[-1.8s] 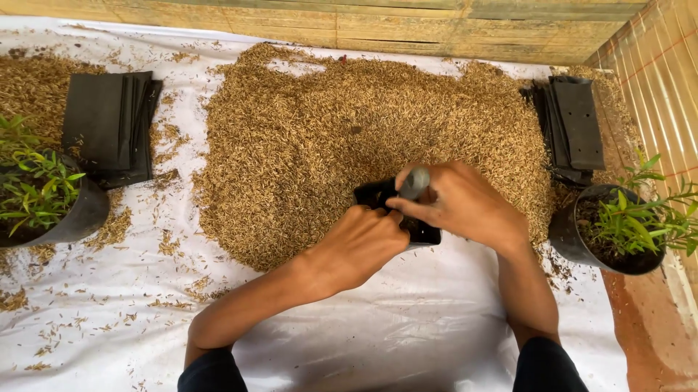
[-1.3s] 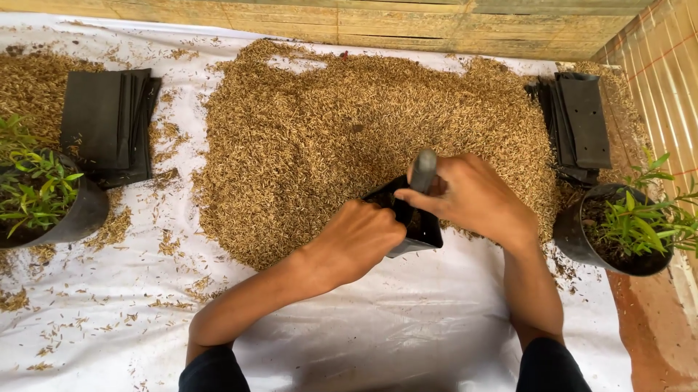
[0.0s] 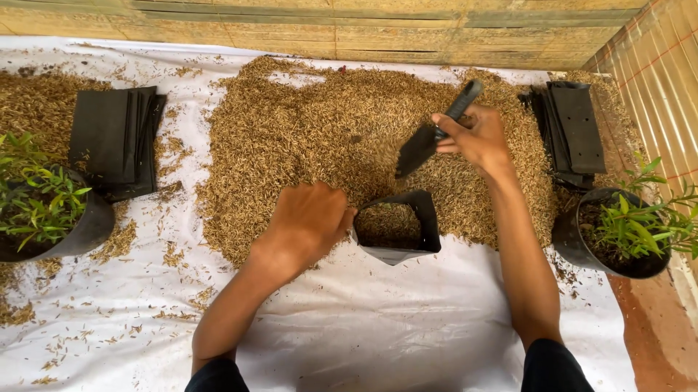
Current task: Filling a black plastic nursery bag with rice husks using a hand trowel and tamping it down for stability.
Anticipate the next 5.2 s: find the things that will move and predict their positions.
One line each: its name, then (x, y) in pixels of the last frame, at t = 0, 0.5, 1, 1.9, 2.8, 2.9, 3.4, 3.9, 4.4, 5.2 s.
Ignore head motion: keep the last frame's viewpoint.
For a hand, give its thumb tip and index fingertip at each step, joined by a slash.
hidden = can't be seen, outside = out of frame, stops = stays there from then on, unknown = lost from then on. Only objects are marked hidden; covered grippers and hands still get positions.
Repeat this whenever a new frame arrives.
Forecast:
dark hand trowel: (438, 131) (401, 141) (393, 146) (441, 136) (453, 153) (453, 153) (452, 163) (440, 174) (420, 225) (421, 220)
left hand: (339, 215)/(329, 223) (325, 212)/(322, 223) (327, 207)/(325, 219) (362, 224)/(346, 237) (355, 213)/(348, 222) (353, 214)/(346, 222) (355, 213)/(346, 217) (358, 214)/(349, 220) (356, 211)/(351, 214) (352, 209)/(349, 209)
right hand: (438, 118)/(441, 117) (403, 134)/(400, 126) (386, 142)/(386, 136) (461, 123)/(455, 114) (467, 146)/(460, 139) (467, 147)/(460, 139) (467, 151)/(460, 146) (449, 168)/(439, 166) (422, 238)/(404, 240) (425, 228)/(401, 226)

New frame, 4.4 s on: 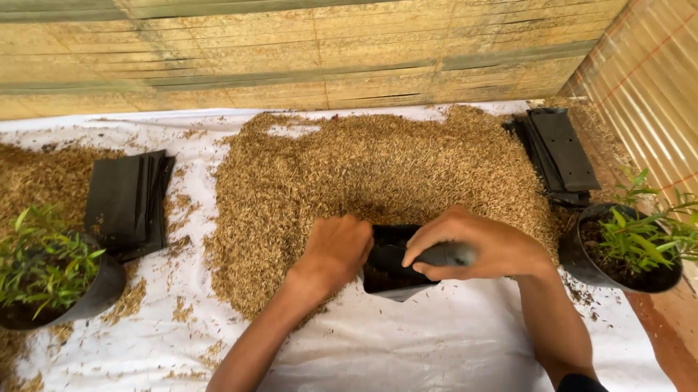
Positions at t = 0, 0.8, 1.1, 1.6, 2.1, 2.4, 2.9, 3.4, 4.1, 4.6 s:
dark hand trowel: (420, 256) (421, 250) (419, 241) (423, 226) (426, 223) (416, 240) (414, 232) (407, 230) (417, 224) (420, 229)
right hand: (423, 269)/(406, 272) (425, 259)/(402, 258) (420, 248)/(406, 243) (413, 222)/(413, 213) (431, 218)/(430, 208) (423, 256)/(406, 240) (428, 242)/(411, 221) (417, 240)/(400, 216) (423, 226)/(422, 203) (419, 236)/(429, 220)

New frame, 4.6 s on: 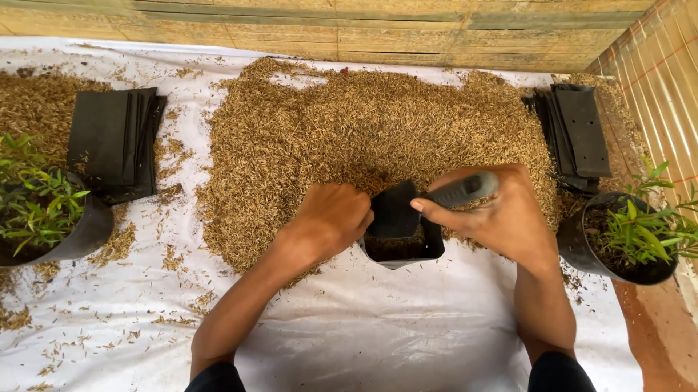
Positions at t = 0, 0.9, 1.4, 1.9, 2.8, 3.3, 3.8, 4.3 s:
dark hand trowel: (428, 203) (414, 209) (412, 209) (410, 204) (408, 201) (417, 210) (410, 204) (549, 124)
left hand: (354, 218)/(350, 227) (359, 214)/(350, 218) (354, 216)/(351, 225) (355, 215)/(352, 227) (372, 205)/(369, 209) (378, 202)/(373, 209) (372, 203)/(367, 211) (374, 191)/(369, 200)
right hand: (426, 209)/(437, 194) (407, 210)/(423, 204) (402, 212)/(416, 205) (396, 208)/(410, 197) (402, 215)/(423, 221) (407, 217)/(423, 219) (402, 212)/(401, 202) (565, 112)/(572, 118)

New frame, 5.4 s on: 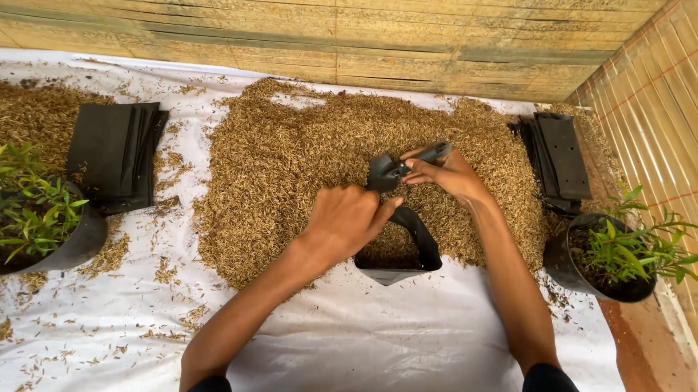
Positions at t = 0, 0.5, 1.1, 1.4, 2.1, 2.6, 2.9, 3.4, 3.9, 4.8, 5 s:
dark hand trowel: (402, 168) (395, 174) (384, 171) (391, 172) (444, 163) (439, 193) (435, 196) (435, 207) (422, 222) (413, 248) (405, 248)
open black plastic nursery bag: (397, 244) (397, 244) (397, 244) (397, 244) (397, 244) (401, 253) (401, 251) (402, 251) (397, 251) (384, 250) (384, 250)
left hand: (388, 202)/(365, 221) (385, 177)/(372, 179) (377, 175)/(371, 170) (371, 170)/(367, 163) (363, 215)/(331, 224) (362, 241)/(344, 248) (358, 232)/(345, 241) (372, 221)/(357, 232) (366, 221)/(360, 234) (368, 279)/(357, 215) (377, 292)/(360, 218)
right hand: (408, 164)/(402, 157) (400, 165)/(393, 169) (396, 174)/(385, 165) (405, 171)/(393, 161) (472, 148)/(459, 143) (457, 180)/(441, 174) (451, 182)/(437, 179) (449, 199)/(435, 196) (416, 225)/(412, 220) (393, 237)/(398, 252) (371, 229)/(388, 257)

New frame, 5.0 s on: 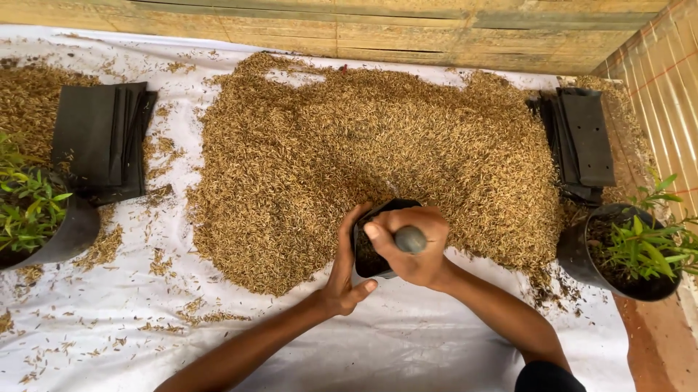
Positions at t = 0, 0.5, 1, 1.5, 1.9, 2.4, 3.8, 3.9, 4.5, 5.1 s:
dark hand trowel: (406, 240) (396, 254) (402, 246) (402, 230) (405, 219) (401, 223) (403, 233) (404, 226) (407, 213) (401, 214)
left hand: (376, 283)/(359, 203) (387, 286)/(358, 203) (387, 280)/(358, 202) (387, 276)/(358, 202) (390, 273)/(364, 202) (397, 277)/(366, 204) (413, 287)/(366, 204) (414, 290)/(366, 204) (415, 310)/(369, 206) (414, 308)/(368, 204)
right hand: (369, 219)/(387, 249) (357, 232)/(385, 263) (365, 226)/(390, 254) (368, 212)/(393, 240) (370, 199)/(389, 227) (372, 202)/(389, 226) (378, 215)/(395, 247) (369, 210)/(391, 244) (375, 199)/(396, 233) (368, 206)/(387, 232)

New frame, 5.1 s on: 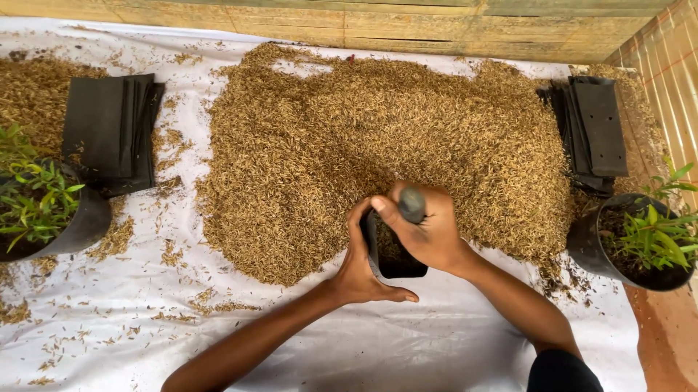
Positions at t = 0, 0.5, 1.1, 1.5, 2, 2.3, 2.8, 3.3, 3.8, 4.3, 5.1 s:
dark hand trowel: (410, 207) (420, 215) (432, 227) (424, 209) (433, 211) (435, 204) (434, 205) (445, 215) (458, 150) (455, 157) (395, 173)
open black plastic nursery bag: (397, 241) (394, 240) (396, 235) (397, 233) (400, 233) (402, 231) stops
left hand: (423, 301)/(376, 197) (422, 293)/(372, 197) (425, 295)/(376, 197) (424, 284)/(379, 198) (420, 275)/(378, 197) stops
right hand: (377, 198)/(396, 225) (389, 197)/(402, 230) (411, 204)/(414, 229) (404, 185)/(405, 210) (410, 192)/(417, 219) (414, 177)/(430, 219) (415, 178)/(429, 218) (434, 207)/(437, 205) (460, 118)/(466, 126) (470, 123)/(482, 123) (399, 154)/(402, 155)

